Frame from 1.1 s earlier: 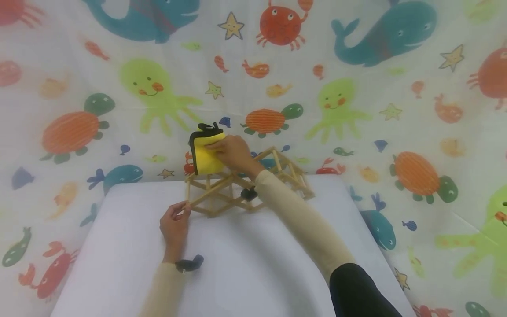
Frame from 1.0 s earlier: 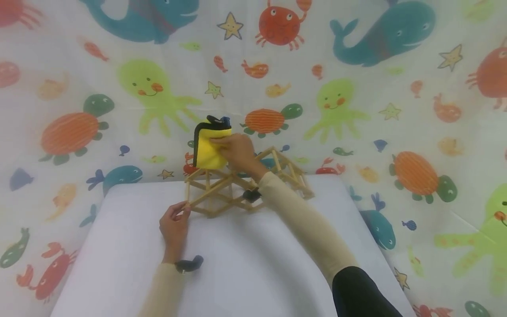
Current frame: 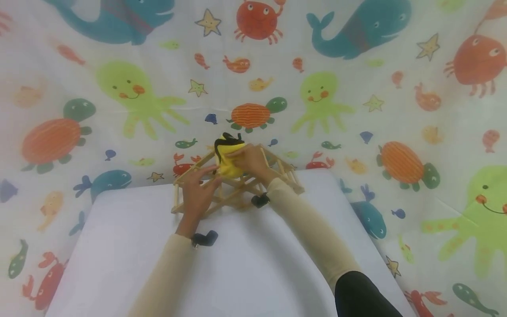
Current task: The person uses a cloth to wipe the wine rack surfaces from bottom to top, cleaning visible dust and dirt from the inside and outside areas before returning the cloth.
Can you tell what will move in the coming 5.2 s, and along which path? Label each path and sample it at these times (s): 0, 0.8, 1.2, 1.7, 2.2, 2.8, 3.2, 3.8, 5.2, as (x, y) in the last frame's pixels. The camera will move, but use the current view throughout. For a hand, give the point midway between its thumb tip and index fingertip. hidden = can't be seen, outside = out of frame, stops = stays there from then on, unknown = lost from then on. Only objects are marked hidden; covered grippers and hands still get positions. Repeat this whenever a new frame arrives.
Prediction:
yellow cloth with black trim: (229, 158) (229, 163) (227, 165) (211, 171) (217, 176) (221, 180) (220, 180) (219, 180) (276, 151)
left hand: (213, 173) (202, 173) (192, 179) (190, 185) (187, 188) (188, 190) (188, 190) (187, 190) (186, 184)
right hand: (227, 158) (228, 165) (223, 167) (210, 171) (214, 171) (220, 174) (219, 177) (217, 179) (274, 150)

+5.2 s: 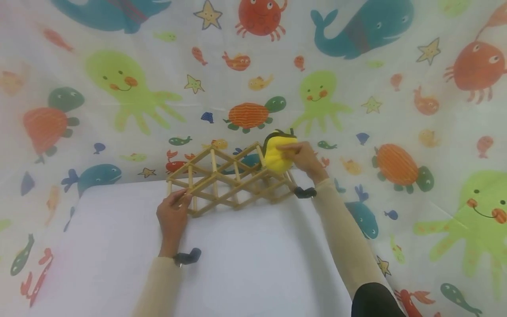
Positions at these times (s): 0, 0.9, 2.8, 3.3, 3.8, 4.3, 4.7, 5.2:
yellow cloth with black trim: (278, 152) (262, 170) (254, 172) (260, 174) (281, 156) (296, 159) (293, 169) (298, 173)
right hand: (276, 151) (258, 168) (250, 169) (256, 167) (282, 150) (295, 157) (288, 171) (296, 170)

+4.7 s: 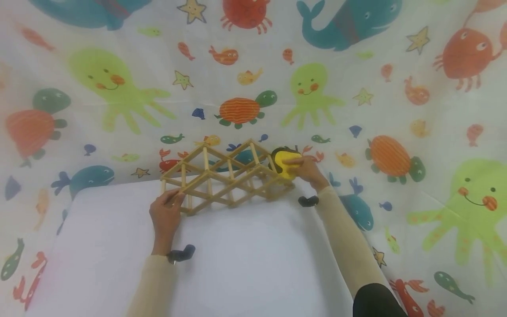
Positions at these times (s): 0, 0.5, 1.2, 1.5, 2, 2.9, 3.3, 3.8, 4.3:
yellow cloth with black trim: (285, 164) (290, 168) (257, 146) (260, 152) (265, 170) (255, 152) (229, 154) (224, 153) (246, 159)
wooden lattice wine rack: (226, 178) (226, 181) (226, 181) (227, 183) (231, 195) (238, 213) (234, 213) (230, 210) (215, 213)
left hand: (175, 191) (170, 190) (195, 173) (191, 174) (188, 170) (215, 197) (223, 208) (219, 204) (192, 187)
right hand: (280, 166) (288, 165) (255, 139) (257, 148) (264, 165) (254, 149) (226, 151) (221, 151) (245, 155)

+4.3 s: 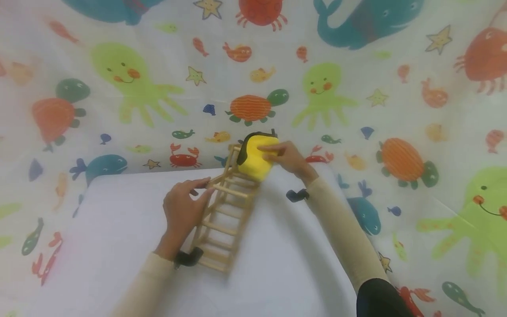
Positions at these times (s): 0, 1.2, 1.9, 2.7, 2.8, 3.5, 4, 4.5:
yellow cloth with black trim: (257, 156) (279, 164) (286, 180) (287, 179) (292, 182) (274, 172) (260, 178) (227, 188)
wooden lattice wine rack: (226, 208) (232, 183) (231, 179) stops
left hand: (204, 182) (198, 154) (208, 174) (209, 173) (209, 173) (209, 174) stops
right hand: (255, 152) (277, 161) (281, 179) (283, 178) (289, 181) (270, 172) (251, 180) (222, 190)

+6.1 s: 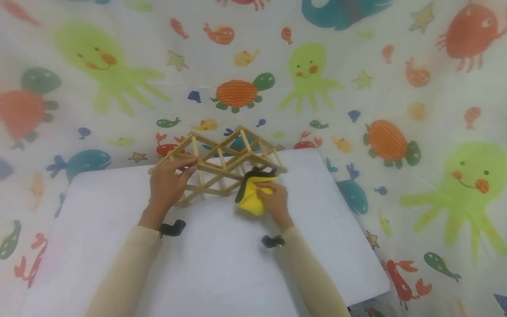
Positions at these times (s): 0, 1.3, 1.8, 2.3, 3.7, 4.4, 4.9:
yellow cloth with black trim: hidden (218, 201) (200, 209) (175, 198) (166, 220) (185, 207) (214, 195)

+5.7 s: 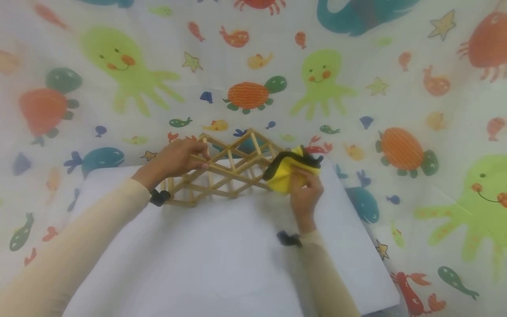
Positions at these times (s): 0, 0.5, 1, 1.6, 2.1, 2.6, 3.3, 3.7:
yellow cloth with black trim: (290, 170) (262, 143) (270, 142) (281, 148) (273, 137) (257, 156) (248, 162) (263, 120)
right hand: (287, 170) (264, 142) (273, 138) (276, 153) (270, 137) (255, 156) (248, 156) (257, 123)

